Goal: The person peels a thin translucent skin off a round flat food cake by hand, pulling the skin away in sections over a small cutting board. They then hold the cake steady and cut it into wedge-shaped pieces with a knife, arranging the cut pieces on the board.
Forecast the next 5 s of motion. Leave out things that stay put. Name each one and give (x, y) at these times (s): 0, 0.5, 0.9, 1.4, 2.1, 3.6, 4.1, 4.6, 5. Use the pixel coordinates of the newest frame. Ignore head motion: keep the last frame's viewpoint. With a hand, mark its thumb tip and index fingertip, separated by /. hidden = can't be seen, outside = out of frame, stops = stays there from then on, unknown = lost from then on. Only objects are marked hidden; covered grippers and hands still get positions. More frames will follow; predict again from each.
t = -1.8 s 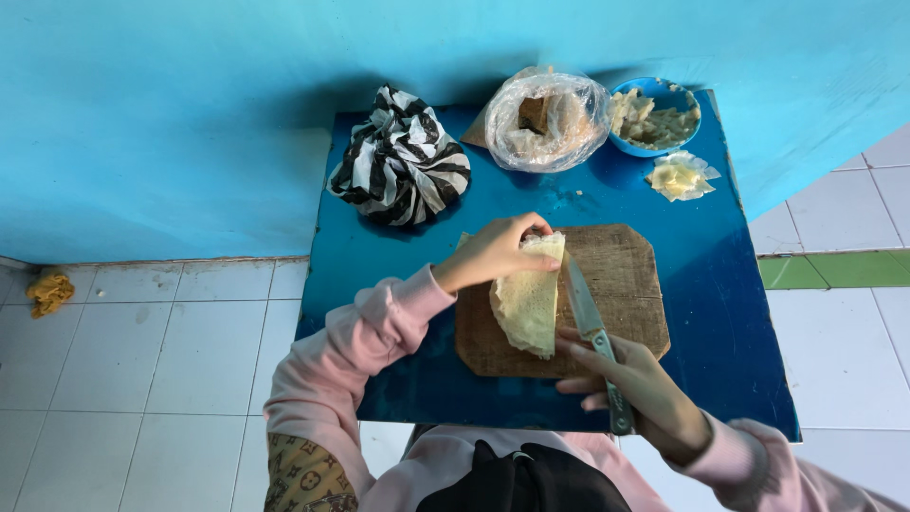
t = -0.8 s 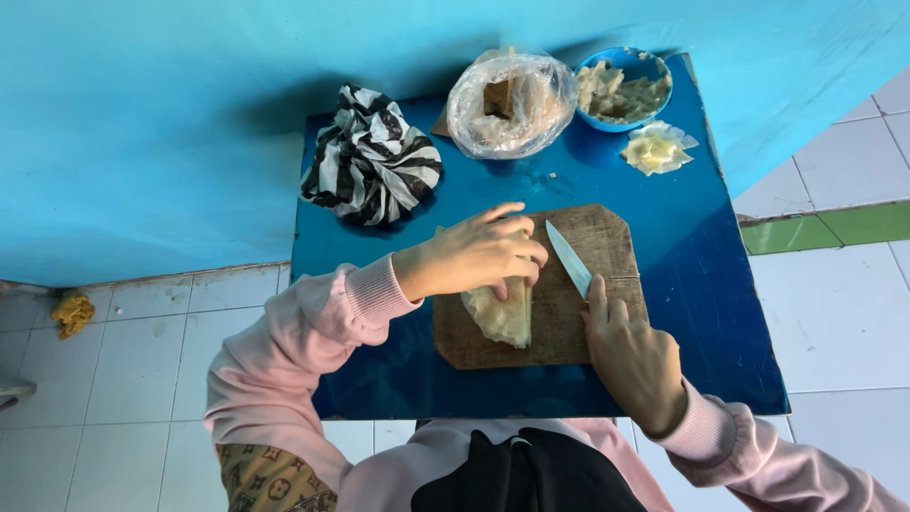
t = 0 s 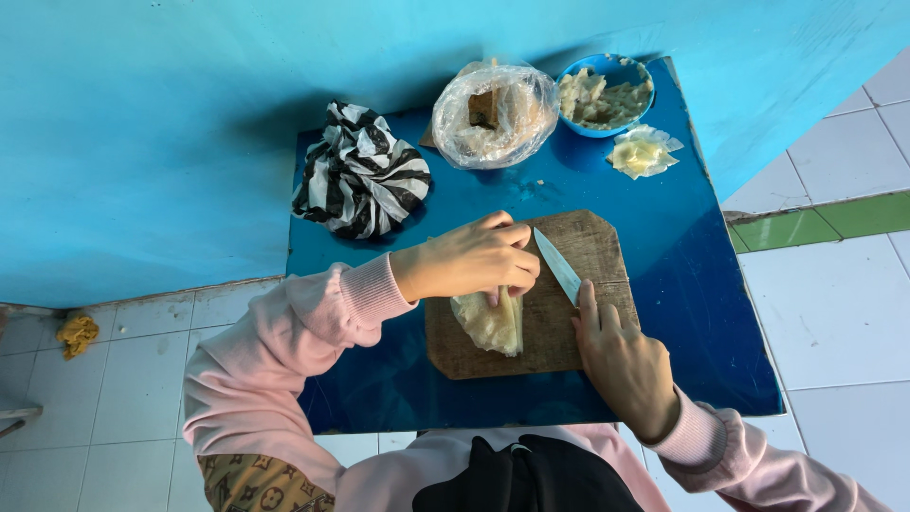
kitchen knife: (569, 282) (567, 280) (565, 277) (560, 277) (562, 280) (551, 333) (556, 326) (561, 319) (561, 331)
left hand: (499, 301)/(502, 289) (507, 303)/(514, 246) (497, 341)/(496, 312) (485, 294)/(474, 283) (493, 332)/(504, 318) (533, 364)/(518, 264) (537, 365)/(529, 276) (538, 363)/(529, 279) (535, 367)/(530, 287)
right hand: (575, 323)/(589, 287) (573, 319)/(590, 291) (568, 316)/(585, 292) (565, 315)/(580, 293) (568, 316)/(581, 293) (598, 360)/(543, 328) (628, 344)/(585, 312) (612, 336)/(573, 299) (611, 350)/(587, 318)

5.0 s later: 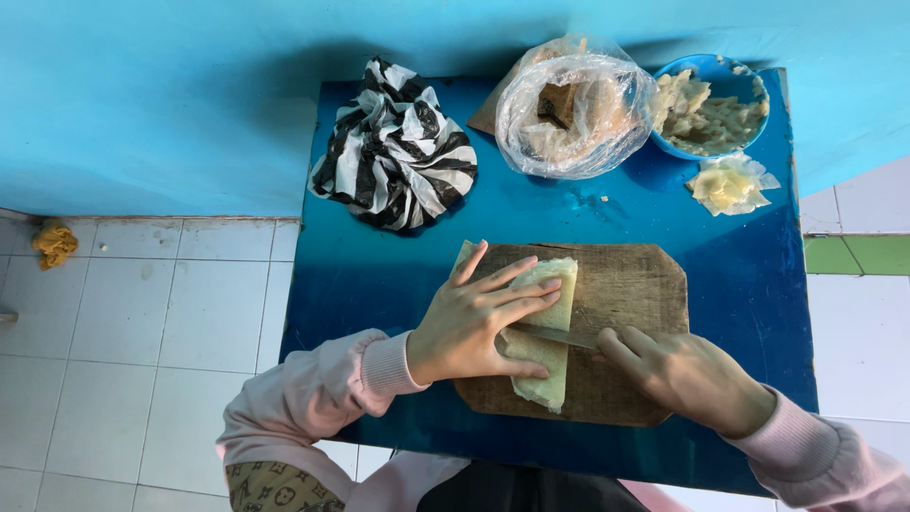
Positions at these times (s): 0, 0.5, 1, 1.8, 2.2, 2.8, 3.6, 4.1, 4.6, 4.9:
kitchen knife: (576, 340) (578, 342) (574, 348) (576, 352) (572, 346) (551, 342) (574, 336) (591, 337) (649, 360) (671, 340)
left hand: (547, 380)/(555, 295) (545, 385)/(555, 304) (548, 376)/(557, 311) (551, 375)/(555, 315) (551, 371)/(556, 313) (550, 373)/(553, 317) (549, 368)/(553, 311) (545, 364)/(546, 313) (546, 361)/(549, 302) (558, 314)/(562, 254)
right hand: (625, 368)/(606, 333) (613, 362)/(619, 344) (626, 367)/(616, 347) (639, 377)/(620, 358) (630, 373)/(611, 349) (602, 360)/(585, 338) (620, 362)/(603, 339) (638, 367)/(624, 341) (707, 404)/(704, 380) (694, 387)/(712, 374)

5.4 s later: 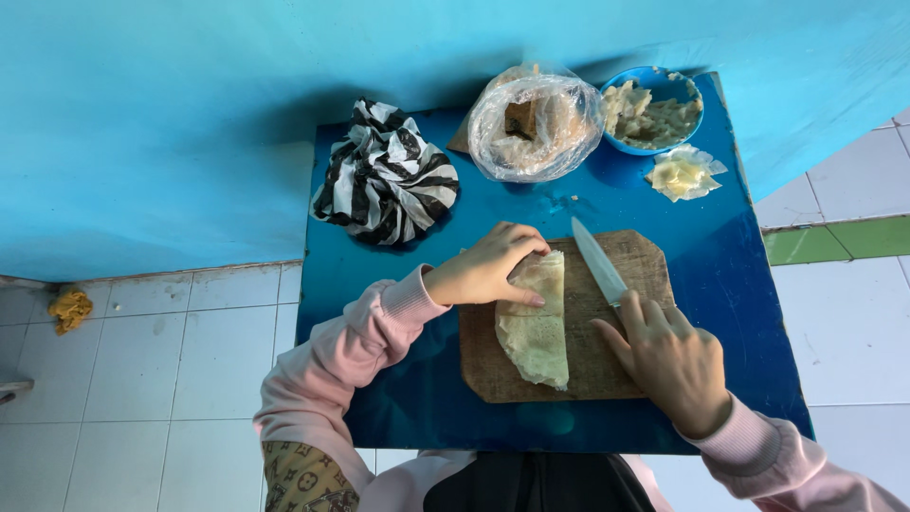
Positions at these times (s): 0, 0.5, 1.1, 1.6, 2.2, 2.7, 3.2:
kitchen knife: (610, 282) (601, 280) (607, 291) (607, 291) (602, 338) (586, 287) (602, 266)
wooden cutting board: (567, 319) (567, 319) (567, 319) (568, 321) (557, 344) (526, 328) (506, 297)
folded pale pastry sheets: (535, 296) (527, 283) (517, 270) (470, 347) stops
left hand: (540, 306)/(547, 252) (538, 297)/(553, 272) (529, 271)/(512, 228) (473, 336)/(499, 241) (475, 354)/(461, 301) (440, 338)/(453, 322) (417, 336)/(423, 307)
right hand: (598, 323)/(635, 313) (573, 337)/(584, 310) (601, 362)/(631, 316) (637, 375)/(652, 338) (622, 386)/(685, 348) (603, 327)/(624, 281) (595, 314)/(598, 279)

